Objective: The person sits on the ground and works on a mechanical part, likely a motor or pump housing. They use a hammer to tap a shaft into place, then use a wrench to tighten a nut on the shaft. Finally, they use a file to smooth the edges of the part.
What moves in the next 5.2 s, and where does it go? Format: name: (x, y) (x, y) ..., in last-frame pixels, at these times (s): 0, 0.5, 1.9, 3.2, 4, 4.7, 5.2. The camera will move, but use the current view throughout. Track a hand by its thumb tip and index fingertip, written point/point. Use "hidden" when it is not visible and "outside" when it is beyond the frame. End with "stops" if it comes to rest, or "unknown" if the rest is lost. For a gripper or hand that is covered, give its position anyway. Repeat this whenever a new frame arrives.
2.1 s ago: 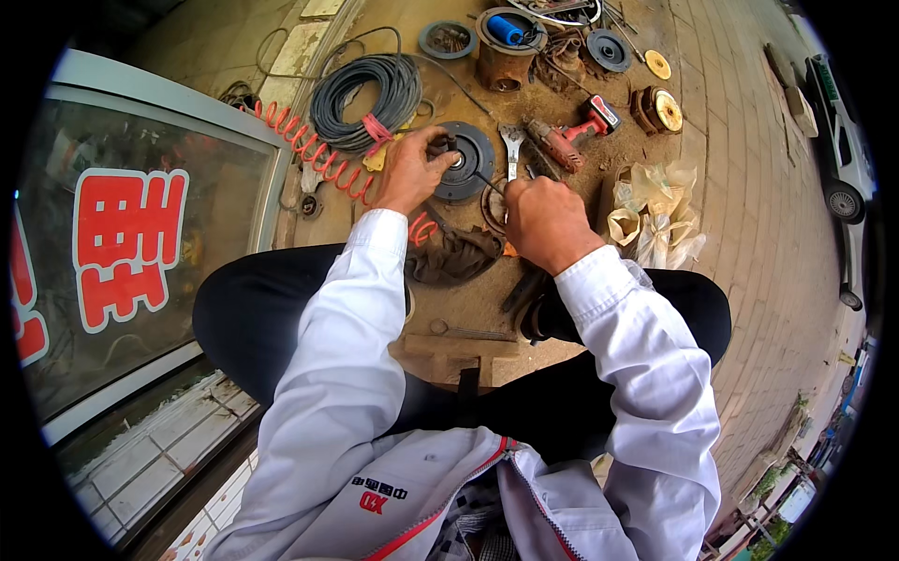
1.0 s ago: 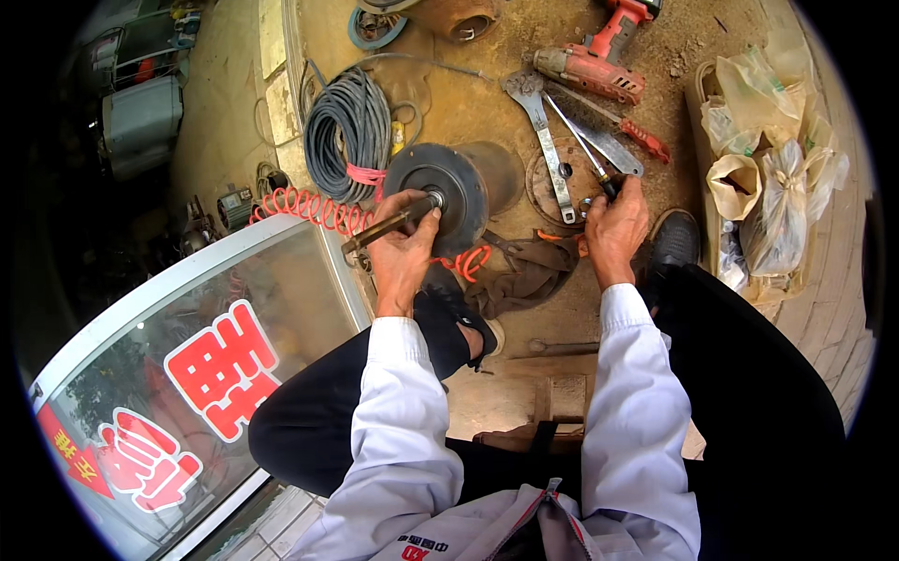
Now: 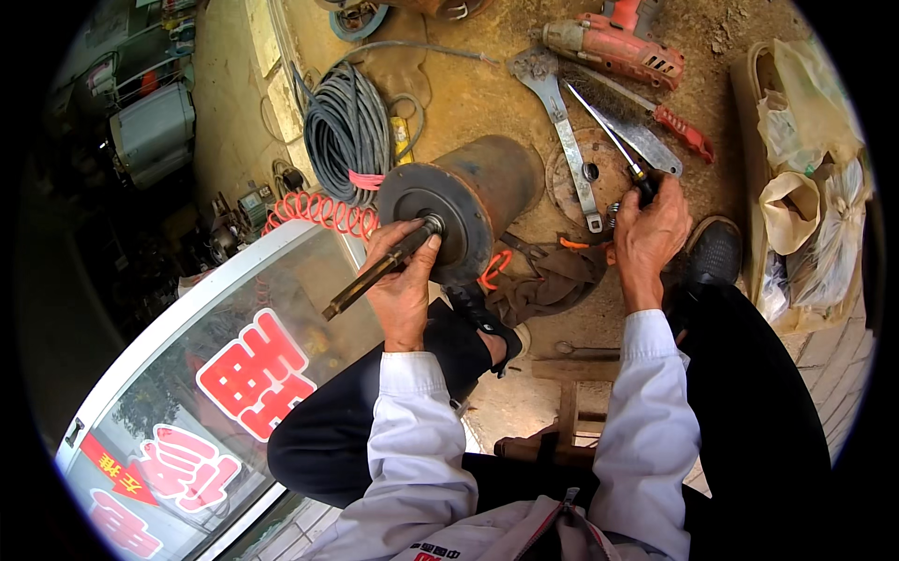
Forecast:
motor rotor with shaft and round end plate: (431, 224) (433, 227) (460, 185) (444, 181) (472, 184) (442, 220) (415, 235)
black-handled screwdriver: (622, 151) (626, 154) (639, 173) stops
left hand: (433, 241)/(412, 224) (437, 241)/(421, 227) (461, 196)/(453, 187) (457, 191)/(441, 176) (474, 197)/(459, 180) (443, 222)/(462, 212) (460, 230)/(482, 223)

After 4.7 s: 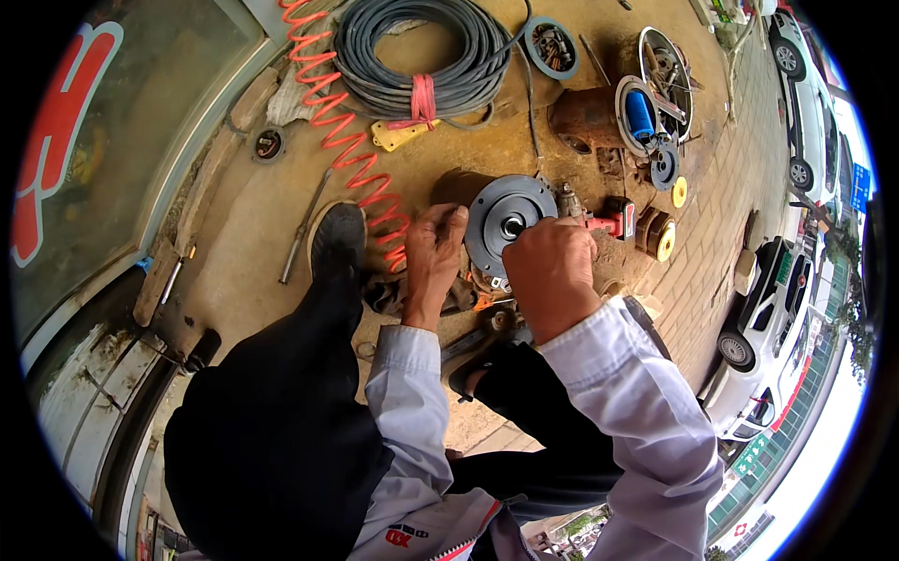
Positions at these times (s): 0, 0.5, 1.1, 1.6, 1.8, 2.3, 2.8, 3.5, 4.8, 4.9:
motor rotor with shaft and round end plate: (511, 227) (547, 240) (524, 253) (502, 231) (494, 227) (523, 236) (532, 236) (550, 245) (531, 244) (530, 245)
left hand: (463, 211)/(464, 213) (448, 221)/(454, 228) (428, 196)/(431, 181) (404, 180)/(410, 174) (395, 177)/(400, 168) (582, 163)/(552, 99) (461, 246)/(537, 170) (496, 298)/(579, 196) (518, 293)/(580, 197) (519, 293)/(580, 197)
right hand: (544, 257)/(551, 259) (586, 271)/(589, 272) (578, 305)/(594, 302) (555, 270)/(566, 262) (560, 276)/(564, 264) (575, 269)/(569, 272) (578, 267)/(573, 271) (582, 273)/(576, 286) (538, 259)/(536, 248) (536, 255)/(532, 248)

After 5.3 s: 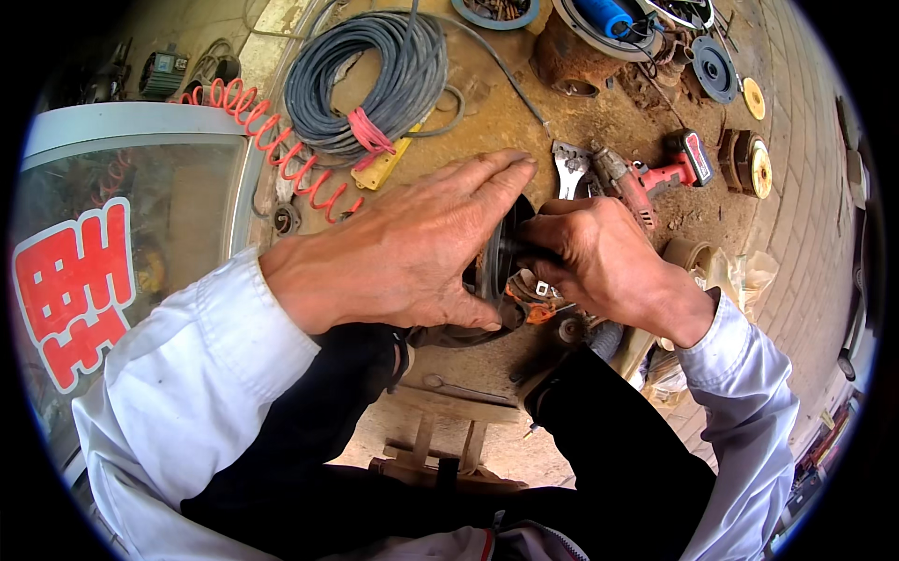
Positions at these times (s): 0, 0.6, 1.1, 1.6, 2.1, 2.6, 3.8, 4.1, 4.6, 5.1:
right hand: (544, 265)/(540, 251) (525, 265)/(533, 251) (574, 269)/(575, 253) (580, 266)/(570, 253) (556, 275)/(565, 252) (548, 263)/(568, 265) (635, 244)/(637, 247) (585, 299)/(595, 293) (597, 280)/(602, 286) (595, 286)/(610, 274)

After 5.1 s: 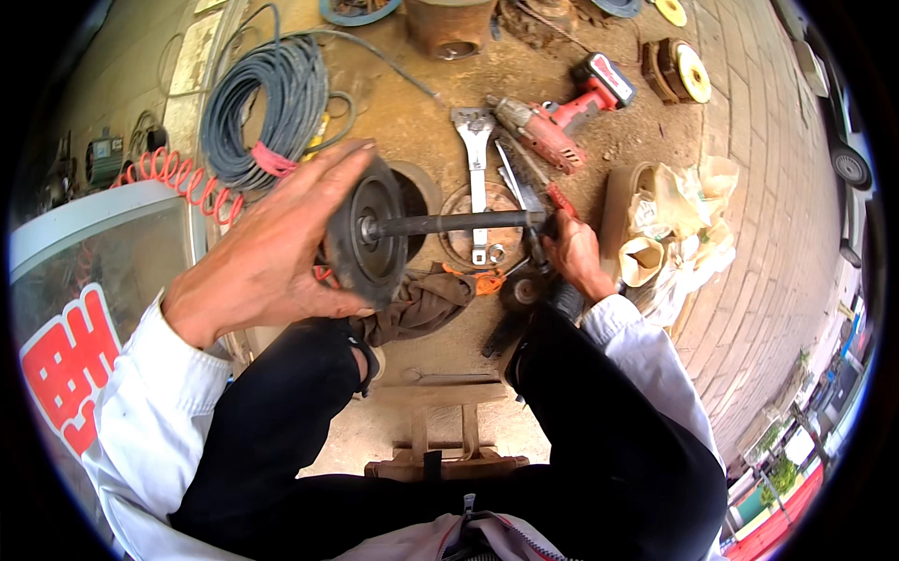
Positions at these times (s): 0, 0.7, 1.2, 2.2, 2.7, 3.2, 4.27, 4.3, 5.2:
flat steel knife blade: (531, 201) (537, 196) (781, 314) (463, 258) (439, 245) (437, 233) (425, 227) (422, 227) (448, 225)
left hand: (346, 306)/(374, 147) (357, 303)/(370, 145) (373, 249)/(308, 147) (412, 257)/(361, 198) (431, 249)/(366, 198) stops
right hand: (546, 241)/(559, 225) (554, 223)/(555, 217) (790, 342)/(780, 297) (546, 311)/(507, 245) (528, 288)/(480, 226) (533, 274)/(480, 217) (530, 268)/(476, 212) (531, 268)/(478, 212) (538, 268)/(491, 215)

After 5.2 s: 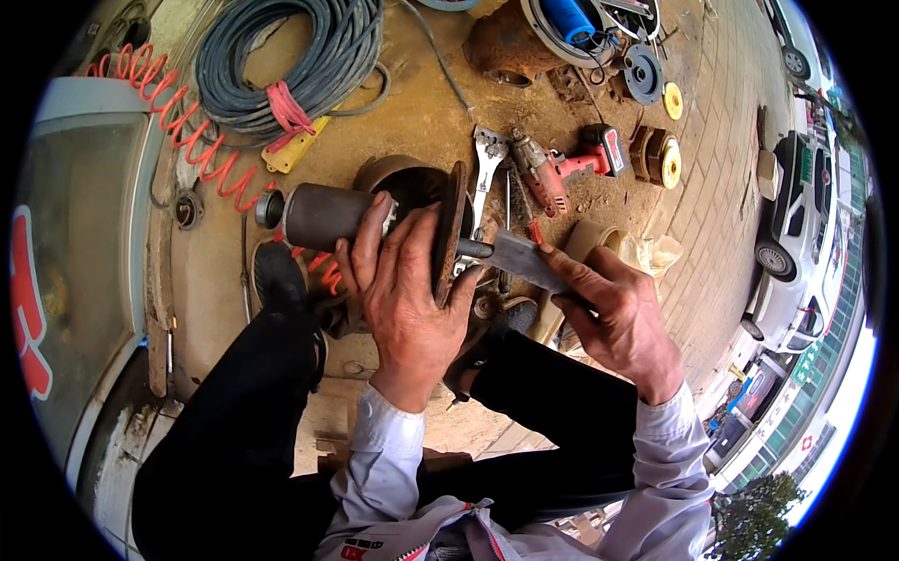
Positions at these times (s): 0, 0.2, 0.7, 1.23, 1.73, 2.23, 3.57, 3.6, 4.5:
flat steel knife blade: (527, 261) (519, 262) (513, 259) (518, 259) (506, 257) (498, 256) (504, 255) (529, 260) (515, 256)
left hand: (466, 267)/(427, 204) (464, 269)/(428, 205) (467, 272)/(431, 206) (467, 271)/(434, 206) (463, 271)/(433, 206) (461, 272)/(429, 204) (461, 271)/(428, 202) (463, 271)/(429, 202) (283, 238)/(299, 198)

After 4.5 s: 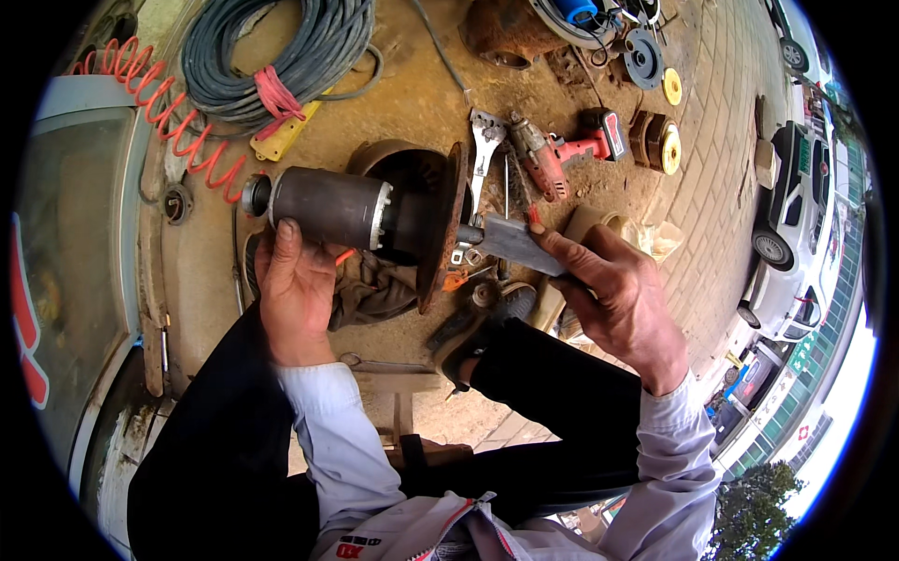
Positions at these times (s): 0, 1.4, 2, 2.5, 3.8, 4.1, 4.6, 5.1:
flat steel knife blade: (521, 245) (502, 245) (495, 244) (498, 243) (496, 248) (489, 245) (491, 248) (510, 251)
left hand: (277, 229)/(294, 187) (273, 216)/(296, 191) (272, 224)/(287, 189) (271, 221)/(290, 188) (273, 215)/(293, 181) (277, 209)/(295, 185) (279, 210)/(298, 183) (285, 207)/(298, 185)
right hand: (564, 285)/(538, 234) (567, 281)/(527, 234) (561, 284)/(525, 235) (567, 281)/(528, 235) (569, 284)/(524, 237) (560, 284)/(516, 237) (562, 284)/(520, 238) (572, 289)/(528, 239)

